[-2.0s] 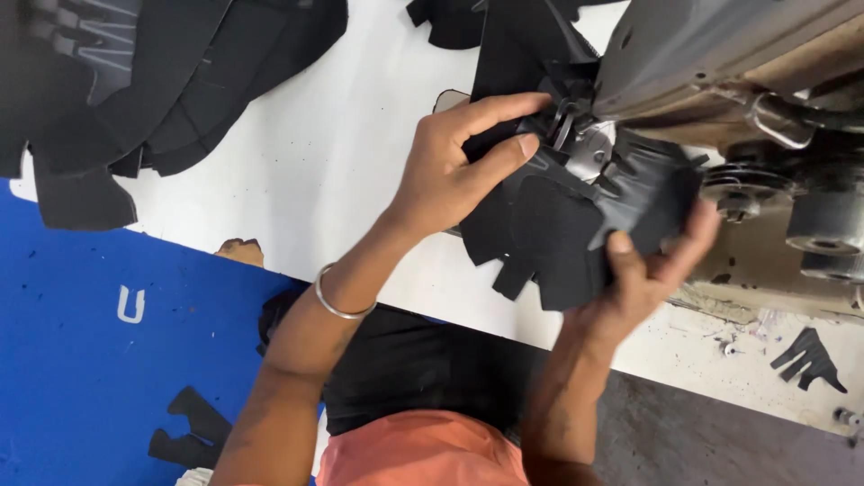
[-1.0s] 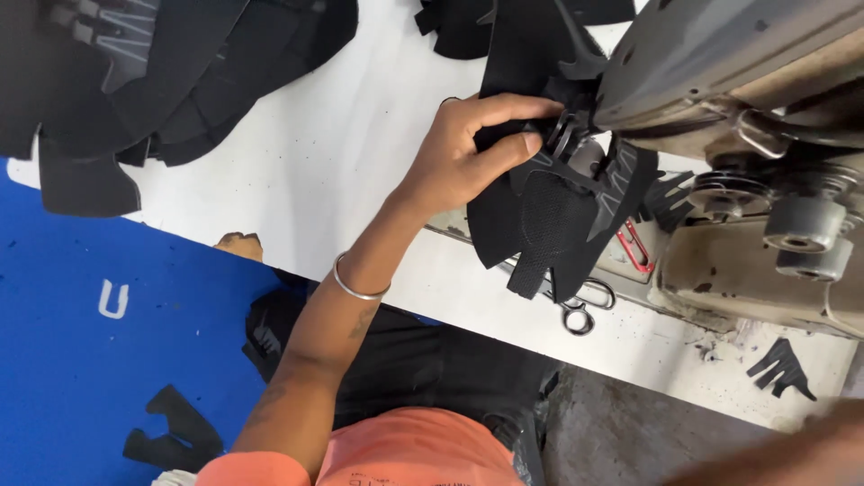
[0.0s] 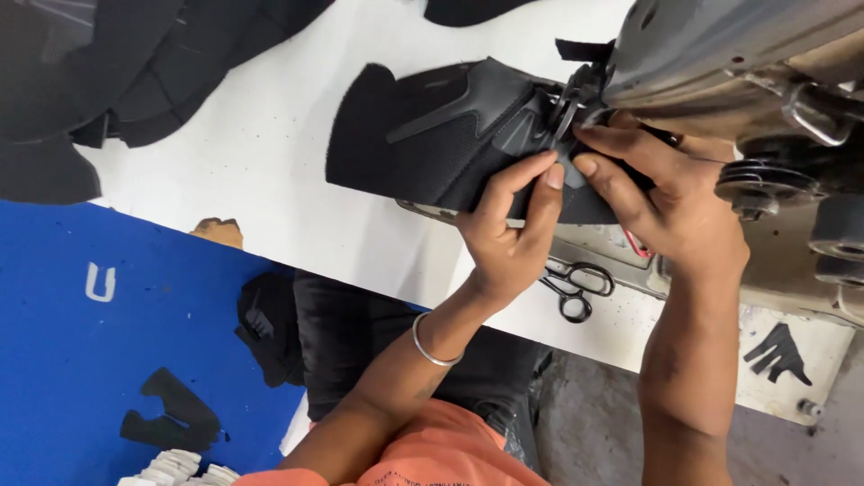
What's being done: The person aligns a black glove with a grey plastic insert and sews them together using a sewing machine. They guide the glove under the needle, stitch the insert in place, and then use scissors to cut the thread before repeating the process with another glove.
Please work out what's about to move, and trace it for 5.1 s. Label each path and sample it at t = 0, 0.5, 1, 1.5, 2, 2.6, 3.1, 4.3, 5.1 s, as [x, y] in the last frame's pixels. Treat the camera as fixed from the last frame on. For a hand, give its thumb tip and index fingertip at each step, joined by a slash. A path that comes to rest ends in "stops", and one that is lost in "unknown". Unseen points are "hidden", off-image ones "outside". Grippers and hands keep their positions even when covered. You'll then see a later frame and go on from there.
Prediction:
black fabric shoe upper with grey trim: [506, 142] [518, 108] [547, 150] [564, 160] [564, 161] [566, 162] [563, 163] stops
left hand: [557, 171]/[550, 157] [534, 142]/[520, 132] [541, 165]/[537, 107] [562, 166]/[562, 107] [561, 166]/[563, 110] [563, 165]/[568, 108] [560, 165]/[568, 105] [564, 165]/[560, 103] [573, 164]/[559, 103]
right hand: [583, 158]/[593, 129] [559, 166]/[577, 140] [594, 204]/[617, 167] [610, 159]/[626, 152] [597, 176]/[619, 160] [616, 159]/[623, 156] [624, 156]/[620, 155] [590, 156]/[597, 168] [600, 162]/[603, 183]

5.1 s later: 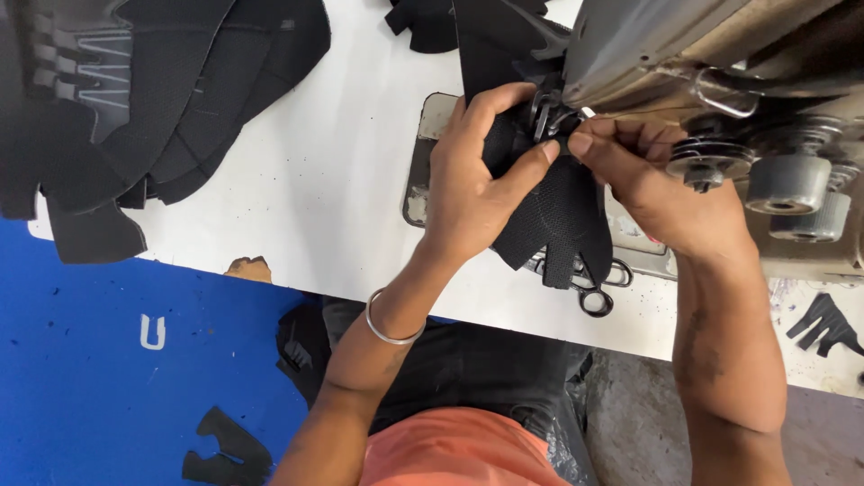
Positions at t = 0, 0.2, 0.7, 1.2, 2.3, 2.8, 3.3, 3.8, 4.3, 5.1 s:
black fabric shoe upper with grey trim: [537, 149] [538, 146] [533, 146] [545, 170] [523, 147] [492, 141] [486, 119] [486, 130] [537, 168] [528, 157]
left hand: [552, 146]/[530, 89] [548, 145]/[525, 89] [548, 142]/[520, 83] [536, 142]/[513, 85] [509, 140]/[494, 82] [486, 107]/[527, 63] [510, 101]/[563, 62] [517, 99]/[561, 48] [494, 121]/[530, 57] [484, 133]/[486, 82]
right hand: [581, 140]/[587, 161] [592, 132]/[585, 153] [576, 138]/[574, 149] [627, 184]/[677, 138] [553, 137]/[543, 80] [502, 147]/[546, 84] [510, 136]/[589, 95] [515, 233]/[591, 203] [593, 220]/[681, 174] [581, 195]/[629, 130]

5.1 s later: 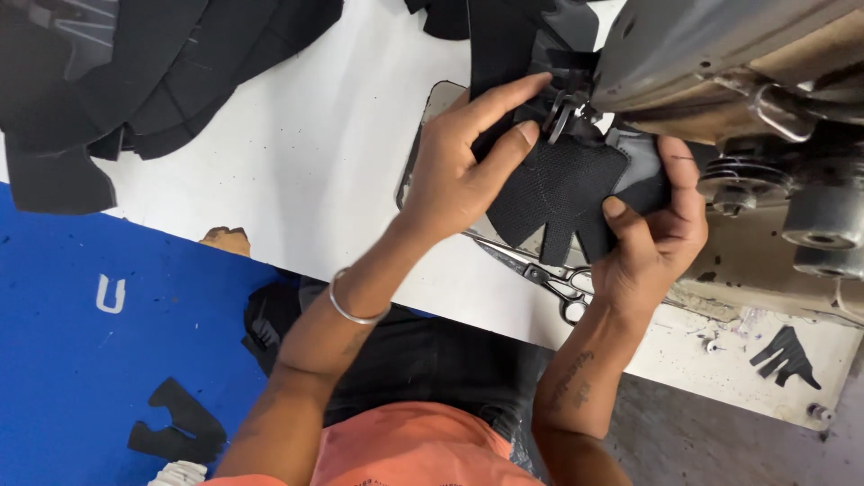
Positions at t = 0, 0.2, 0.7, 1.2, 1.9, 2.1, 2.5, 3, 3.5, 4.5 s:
black fabric shoe upper with grey trim: [560, 162] [567, 162] [530, 143] [521, 139] [557, 147] [560, 157] [558, 86] [414, 48] stops
grey pronged plastic insert: hidden hidden hidden hidden hidden hidden hidden [657, 172] [509, 234] [555, 227]
left hand: [532, 129]/[542, 79] [540, 136]/[547, 106] [554, 170]/[549, 145] [545, 166]/[538, 138] [525, 135]/[522, 119] [523, 117]/[546, 91] [516, 69]/[517, 18] [272, 162]/[250, 124] [507, 223]/[512, 221] [555, 249]/[540, 235]
right hand: [610, 205]/[666, 147] [643, 199]/[693, 150] [659, 139]/[662, 134] [635, 137]/[654, 113] [619, 191]/[646, 159] [583, 223]/[610, 199] [698, 148]/[722, 139] [653, 164]/[679, 156] [504, 256]/[509, 244] [634, 292]/[647, 285]

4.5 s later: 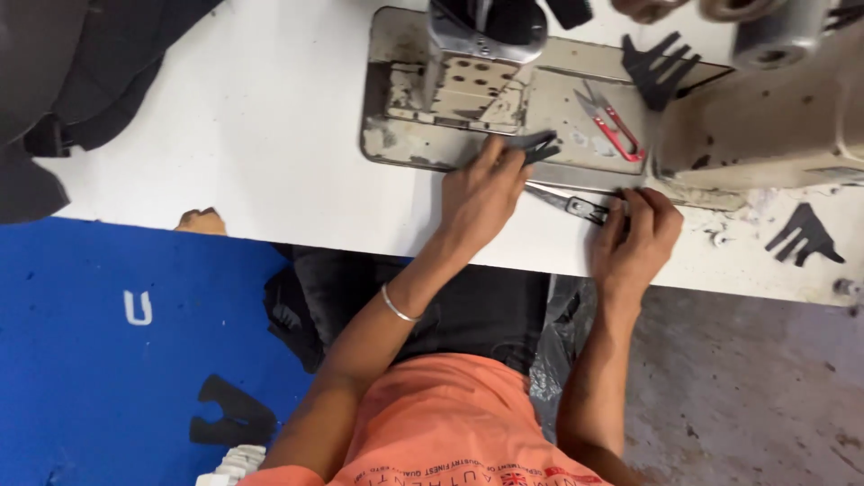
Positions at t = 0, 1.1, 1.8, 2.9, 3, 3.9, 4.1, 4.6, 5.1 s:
black fabric shoe upper with lace markings: [30, 88] [30, 88] [33, 184] [367, 154] [366, 153] [365, 157] [357, 156] [391, 183] [462, 218]
grey pronged plastic insert: [527, 146] [479, 208] [460, 199] [289, 166] [293, 163] [303, 169] [294, 171] [336, 232] [426, 273]
left hand: [531, 172]/[514, 160] [353, 157]/[336, 152] [1, 235]/outside [263, 146]/[250, 129] [273, 162]/[245, 125] [280, 167]/[248, 121] [271, 171]/[239, 115] [291, 212]/[295, 167] [362, 271]/[391, 245]
right hand: [619, 204]/[630, 194] [478, 184]/[486, 200] [476, 189]/[477, 189] [291, 150]/[294, 146] [291, 149]/[295, 146] [298, 145]/[303, 142] [308, 142]/[309, 118] [396, 162]/[404, 138] [497, 263]/[498, 207]

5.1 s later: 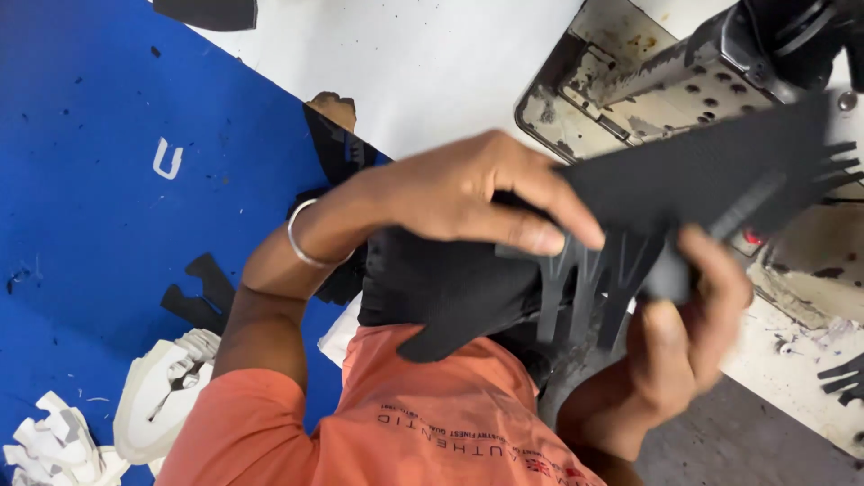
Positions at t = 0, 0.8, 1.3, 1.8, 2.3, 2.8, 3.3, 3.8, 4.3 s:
black fabric shoe upper with lace markings: [587, 236] [601, 230] [593, 240] [578, 245] [559, 251] [587, 249] [592, 255] [603, 212] [596, 147]
grey pronged plastic insert: [587, 277] [598, 243] [586, 258] [580, 261] [576, 251] [589, 275] [590, 279] [600, 227] [611, 136]
left hand: [553, 247]/[587, 236] [579, 223]/[609, 209] [573, 239]/[602, 228] [572, 241]/[612, 222] [557, 232]/[580, 228] [567, 257]/[596, 255] [602, 266]/[631, 253] [628, 208]/[654, 201] [646, 104]/[671, 109]
right hand: [655, 300]/[673, 247] [631, 255]/[671, 207] [617, 270]/[655, 226] [605, 270]/[644, 231] [600, 262]/[628, 220] [613, 286]/[651, 246] [614, 288]/[659, 249] [630, 244]/[691, 211] [634, 161]/[697, 130]

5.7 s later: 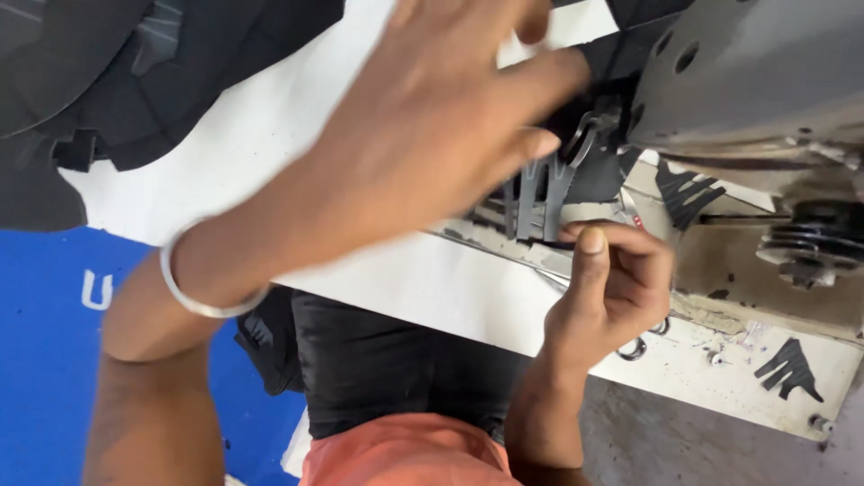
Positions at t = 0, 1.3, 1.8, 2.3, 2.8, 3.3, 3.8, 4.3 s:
black fabric shoe upper with lace markings: [540, 175] [490, 140] [483, 137] [479, 139] [501, 141] [492, 143] stops
grey pronged plastic insert: [537, 189] [528, 158] [518, 155] [521, 153] [542, 158] [541, 152] [550, 150] [550, 156]
left hand: [547, 180]/[565, 118] [542, 200]/[554, 187] [537, 201]/[555, 193] [538, 195]/[548, 194] [516, 241]/[559, 180] [546, 225]/[573, 194] [538, 203]/[565, 180] [545, 201]/[561, 188]
right hand: [586, 226]/[608, 226] [577, 197]/[602, 165] [581, 185]/[595, 169] [591, 186]/[600, 166] [599, 195]/[621, 159] [588, 200]/[595, 163] [582, 188]/[592, 164] [575, 190]/[589, 159]

